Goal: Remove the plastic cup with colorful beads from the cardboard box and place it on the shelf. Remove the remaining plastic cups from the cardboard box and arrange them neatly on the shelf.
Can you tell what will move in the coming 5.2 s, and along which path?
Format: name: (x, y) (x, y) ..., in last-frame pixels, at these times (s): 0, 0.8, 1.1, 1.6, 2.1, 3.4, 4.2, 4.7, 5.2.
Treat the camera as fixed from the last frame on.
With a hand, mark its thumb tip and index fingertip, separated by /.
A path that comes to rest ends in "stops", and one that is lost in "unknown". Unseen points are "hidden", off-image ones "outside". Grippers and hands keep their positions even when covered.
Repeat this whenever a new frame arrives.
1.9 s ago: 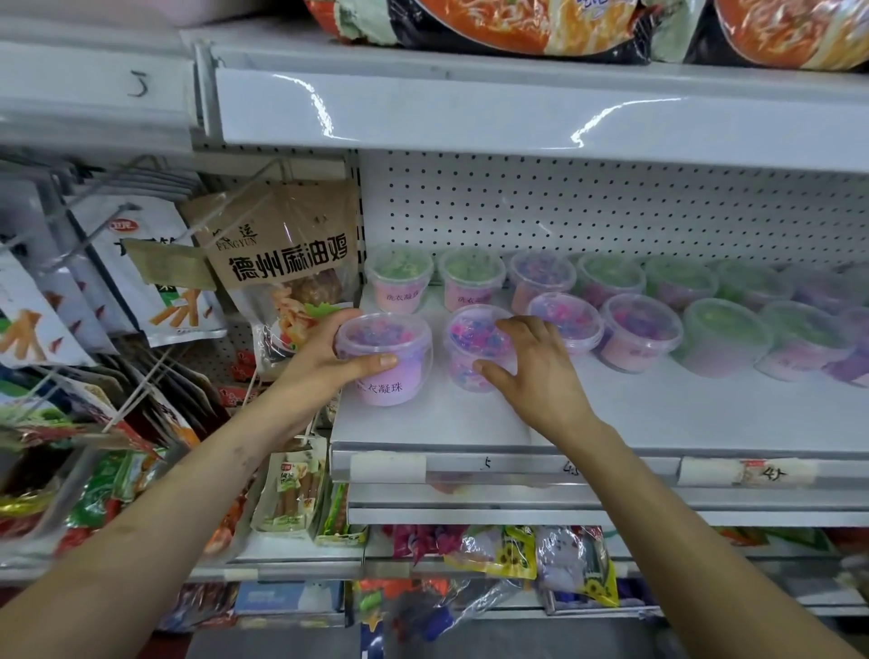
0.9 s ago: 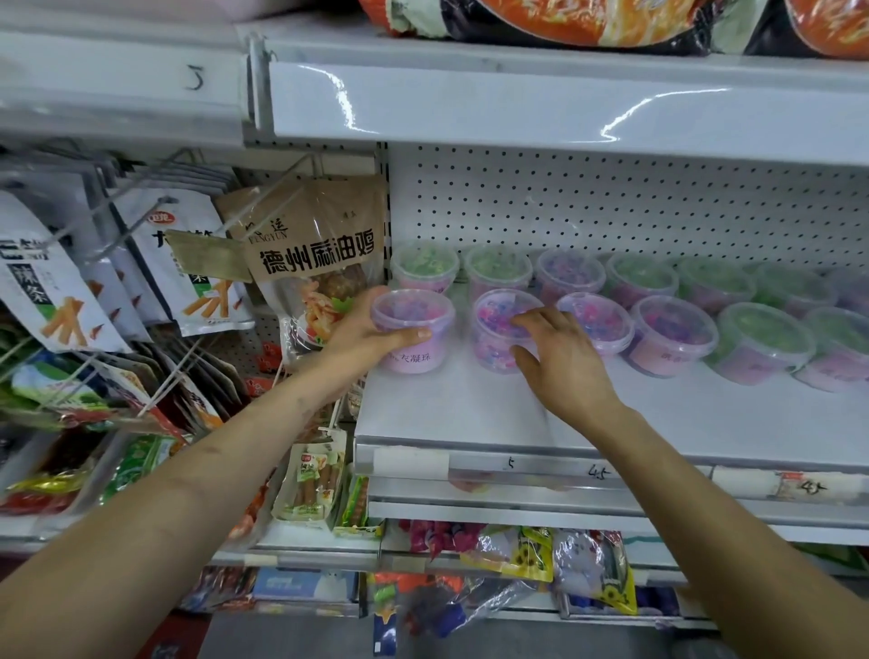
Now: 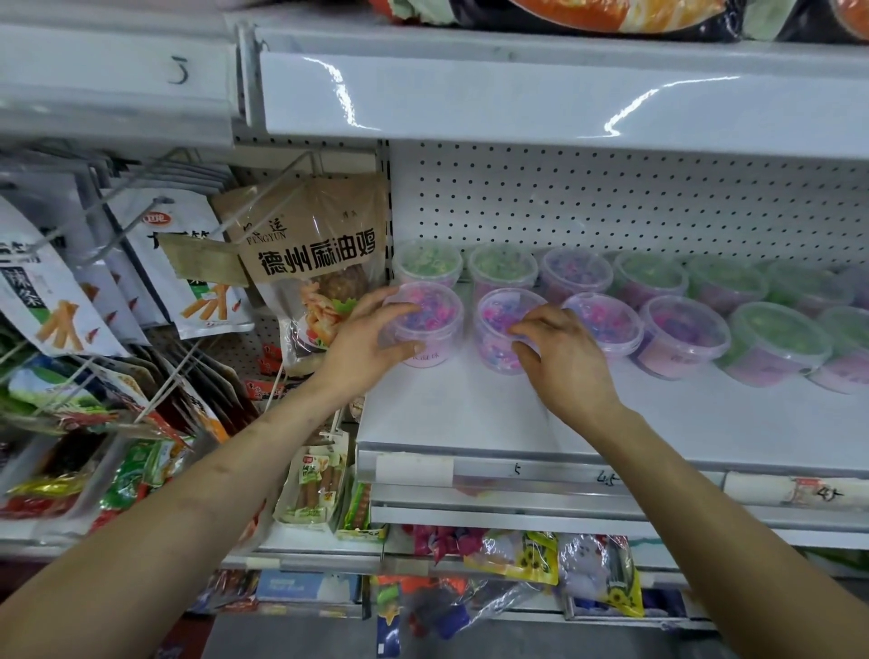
plastic cup of pink and blue beads: (425, 322) (427, 322) (446, 325) (446, 325) hidden hidden hidden hidden hidden
left hand: (420, 348)/(417, 309) (415, 347)/(418, 314) (457, 359)/(454, 309) (757, 482)/(780, 391) outside outside outside outside outside
right hand: (523, 347)/(518, 336) (526, 353)/(515, 332) (550, 388)/(554, 352) (795, 506)/outside outside outside outside outside outside

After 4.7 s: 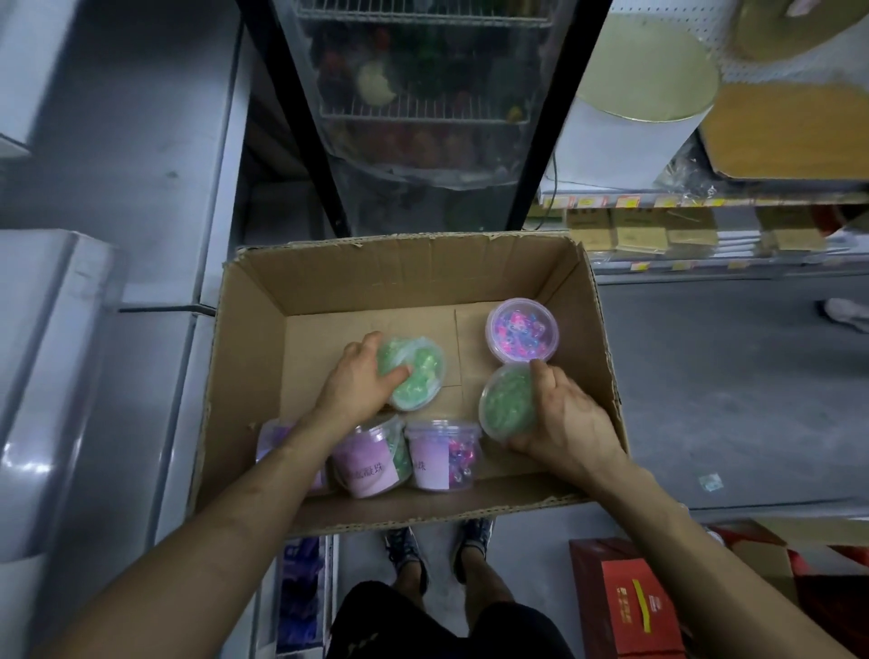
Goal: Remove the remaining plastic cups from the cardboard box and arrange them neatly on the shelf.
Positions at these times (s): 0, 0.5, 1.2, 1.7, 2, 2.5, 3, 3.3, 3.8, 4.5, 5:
plastic cup of green beads: (411, 372) (396, 352) (394, 338) (381, 338) (371, 337) (363, 336) (328, 347) (251, 406) outside hidden hidden
plastic cup of green beads: (511, 404) (519, 382) (505, 373) (459, 368) (442, 365) (438, 356) (435, 327) (384, 313) outside hidden hidden
left hand: (407, 368)/(381, 336) (414, 386)/(369, 317) (416, 352)/(361, 307) (402, 343)/(360, 318) (375, 321)/(351, 324) (383, 326)/(343, 320) (350, 353)/(282, 310) (286, 424)/(190, 357) outside unknown
right hand: (499, 437)/(533, 364) (502, 417)/(538, 347) (491, 395)/(541, 331) (442, 394)/(480, 346) (431, 388)/(468, 328) (418, 382)/(462, 319) (425, 366)/(451, 282) (388, 366)/(365, 257) outside unknown

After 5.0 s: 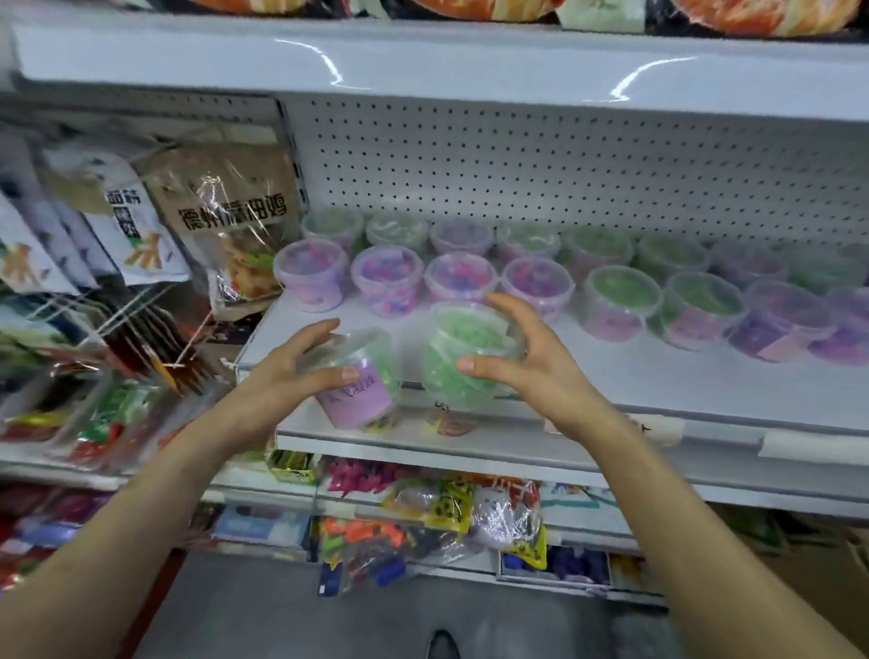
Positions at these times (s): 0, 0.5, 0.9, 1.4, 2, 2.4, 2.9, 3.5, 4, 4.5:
plastic cup of green beads: (353, 379) (281, 327) (271, 313) (258, 311) (265, 313) stops
plastic cup of green beads: (470, 353) (385, 314) (356, 321) (323, 322) (360, 328) (367, 331) (372, 331) (372, 332) (357, 328) (356, 329)
left hand: (356, 378)/(345, 321) (300, 338)/(286, 282) (288, 341)/(289, 275) (279, 341)/(278, 269) (305, 324)/(304, 260) (292, 343)/(304, 309) (283, 339)/(292, 305) (285, 340)/(284, 291) (279, 341)/(285, 291) (276, 343)/(282, 290)
right hand: (460, 364)/(482, 296) (383, 334)/(412, 270) (359, 343)/(402, 285) (330, 338)/(383, 280) (352, 350)/(408, 286) (376, 357)/(408, 296) (355, 345)/(420, 306) (361, 348)/(427, 302) (358, 352)/(405, 297) (359, 356)/(410, 300)

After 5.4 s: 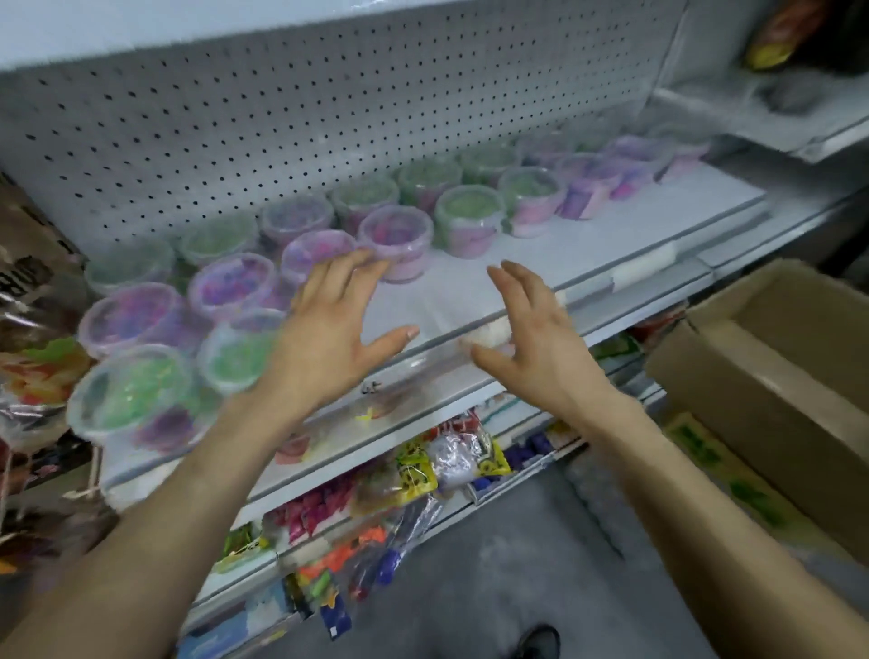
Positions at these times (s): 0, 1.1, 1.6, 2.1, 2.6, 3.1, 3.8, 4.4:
plastic cup of green beads: hidden (740, 386) (740, 386) (740, 386) (740, 386) (739, 385) (754, 381) (793, 303)
left hand: (411, 328)/(381, 267) (793, 349)/(800, 312) (792, 360)/(799, 333) (765, 354)/(764, 330) (760, 366)/(735, 361) (765, 382)/(733, 382) (762, 391)/(780, 386) (802, 306)/(785, 295)
right hand: (471, 344)/(496, 270) outside outside outside outside (868, 403)/outside (862, 386)/outside outside

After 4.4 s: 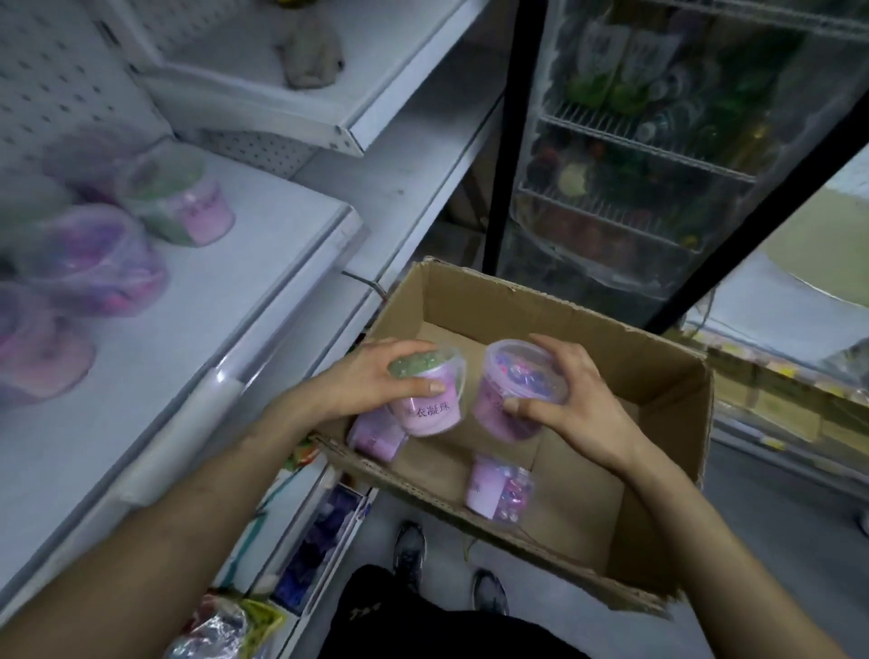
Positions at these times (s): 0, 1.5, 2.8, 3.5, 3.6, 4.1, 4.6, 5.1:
plastic cup of green beads: (428, 390) hidden hidden hidden hidden outside outside outside
right hand: (512, 404)/(531, 338) outside outside outside outside outside outside outside

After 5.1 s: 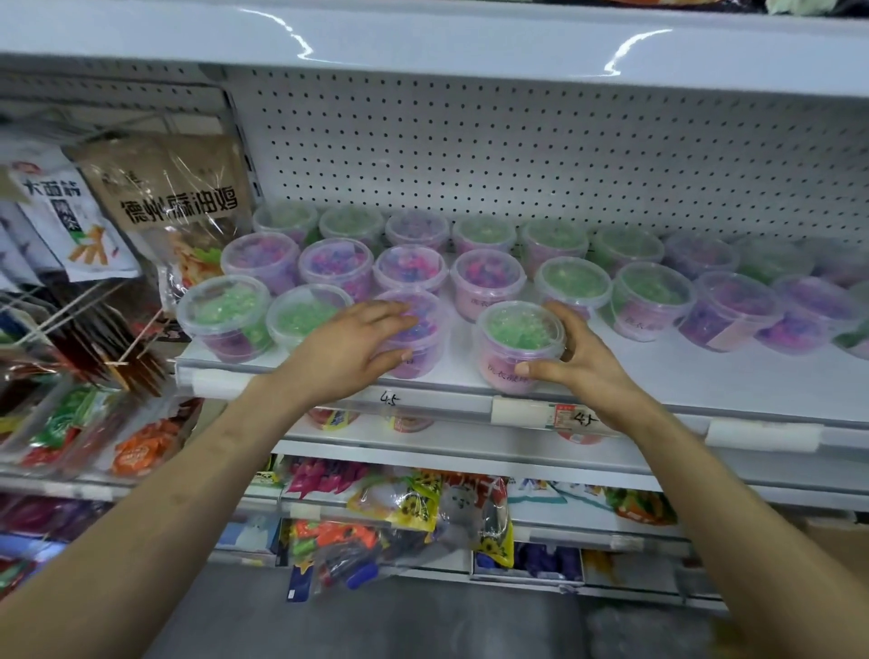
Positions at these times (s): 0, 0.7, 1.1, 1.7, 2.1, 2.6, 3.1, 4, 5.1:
plastic cup of green beads: (519, 347) (505, 339) (499, 339) (522, 341) (522, 341) hidden hidden hidden hidden
plastic cup of pink and blue beads: hidden hidden hidden hidden hidden (848, 613) (848, 613) (843, 619) outside
left hand: (407, 352)/(408, 323) (388, 347)/(397, 330) (388, 346)/(398, 329) (495, 368)/(511, 328) (756, 483)/(792, 420) outside (849, 613)/(857, 582) outside/(863, 604) outside
right hand: (515, 373)/(536, 308) (516, 369)/(521, 328) (508, 366)/(515, 329) (578, 391)/(607, 348) (795, 510)/outside outside outside outside outside

